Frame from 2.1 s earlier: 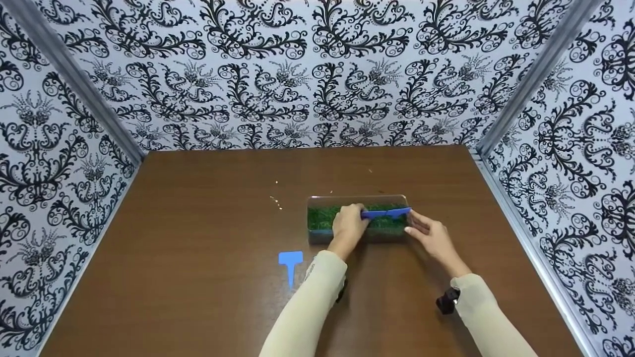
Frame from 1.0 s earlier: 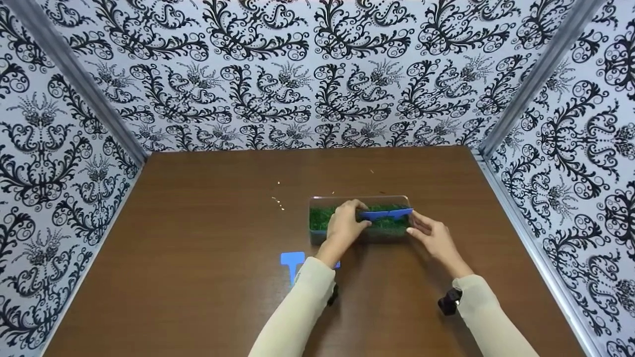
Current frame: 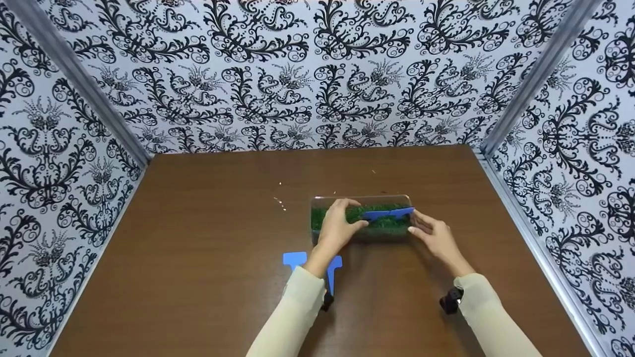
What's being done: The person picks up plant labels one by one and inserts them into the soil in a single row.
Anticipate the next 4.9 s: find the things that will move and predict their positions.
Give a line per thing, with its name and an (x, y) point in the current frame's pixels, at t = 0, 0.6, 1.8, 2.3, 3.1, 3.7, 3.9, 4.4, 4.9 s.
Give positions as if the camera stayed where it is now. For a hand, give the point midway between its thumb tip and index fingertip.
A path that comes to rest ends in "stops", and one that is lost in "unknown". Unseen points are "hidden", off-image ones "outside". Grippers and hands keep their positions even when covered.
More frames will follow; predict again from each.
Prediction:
left hand: (366, 216) (356, 219) (331, 264) (330, 273) (330, 278) (331, 280) (333, 279) (333, 277) (336, 272)

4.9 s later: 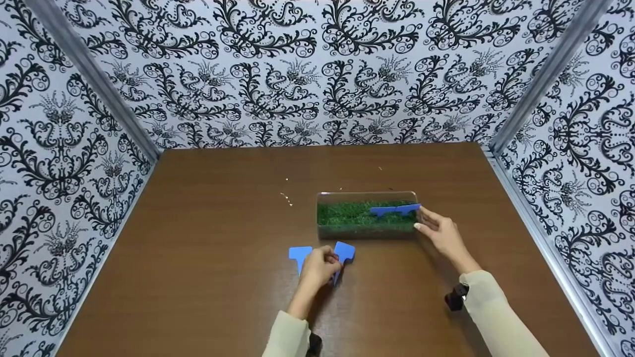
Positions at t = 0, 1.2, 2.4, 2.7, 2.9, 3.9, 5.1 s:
blue T-shaped plant label: (343, 253) (341, 236) (351, 204) (355, 202) (358, 203) stops
left hand: (341, 266) (336, 248) (353, 210) (357, 208) (358, 208) (357, 211) (355, 212)

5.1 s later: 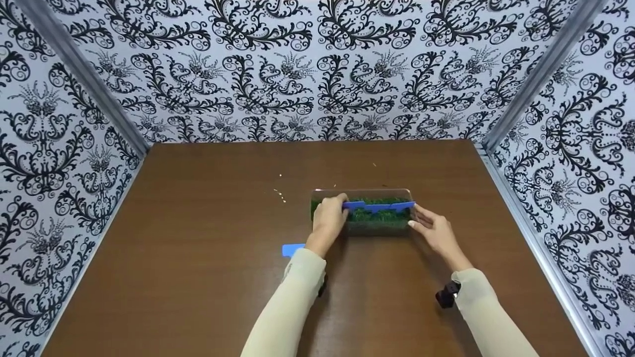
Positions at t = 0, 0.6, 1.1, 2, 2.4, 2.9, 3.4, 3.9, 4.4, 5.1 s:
left hand: (349, 209) (349, 210) (349, 211) (349, 211) (346, 210) (339, 208) (325, 206) (307, 222) (294, 257) (293, 264)

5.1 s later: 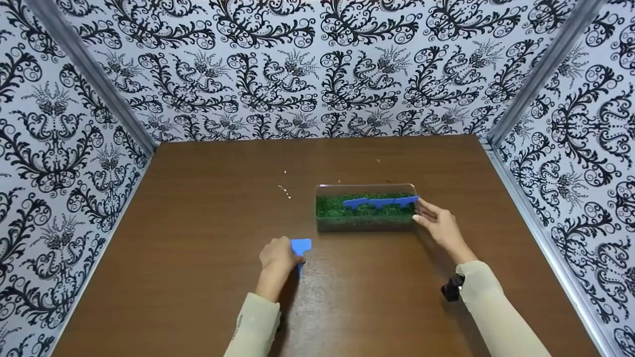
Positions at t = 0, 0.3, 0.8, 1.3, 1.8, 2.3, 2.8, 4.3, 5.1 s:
blue T-shaped plant label: (302, 246) (302, 245) (303, 246) (302, 247) (293, 243) (288, 240) (290, 237) (303, 224) (297, 214)
left hand: (298, 259) (300, 260) (300, 260) (299, 259) (291, 258) (287, 257) (289, 257) (294, 240) (289, 227)

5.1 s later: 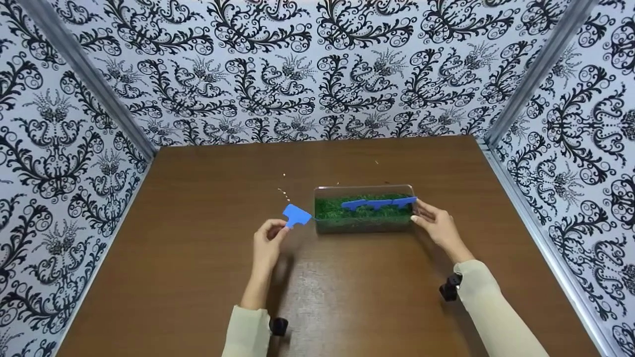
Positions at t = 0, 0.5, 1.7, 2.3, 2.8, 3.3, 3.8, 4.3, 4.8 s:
blue T-shaped plant label: (296, 216) (292, 214) (290, 212) (293, 210) (293, 208) (295, 206) (300, 203) (302, 199) (308, 198)
left hand: (289, 230) (290, 228) (294, 225) (296, 222) (299, 219) (300, 217) (304, 215) (307, 212) (313, 208)

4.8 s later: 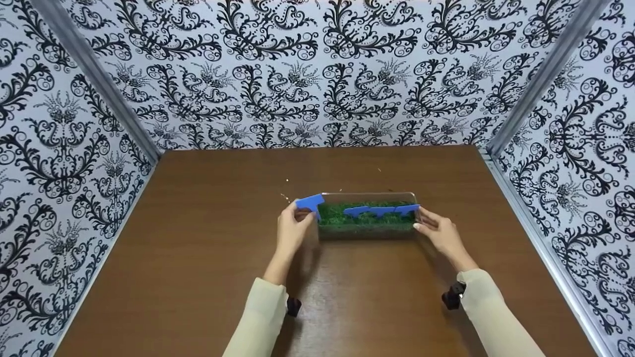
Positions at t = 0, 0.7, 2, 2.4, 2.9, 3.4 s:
blue T-shaped plant label: (311, 203) (318, 202) (324, 202) (324, 195) (323, 198) (331, 206)
left hand: (315, 213) (322, 210) (328, 207) (327, 201) (323, 202) (326, 208)

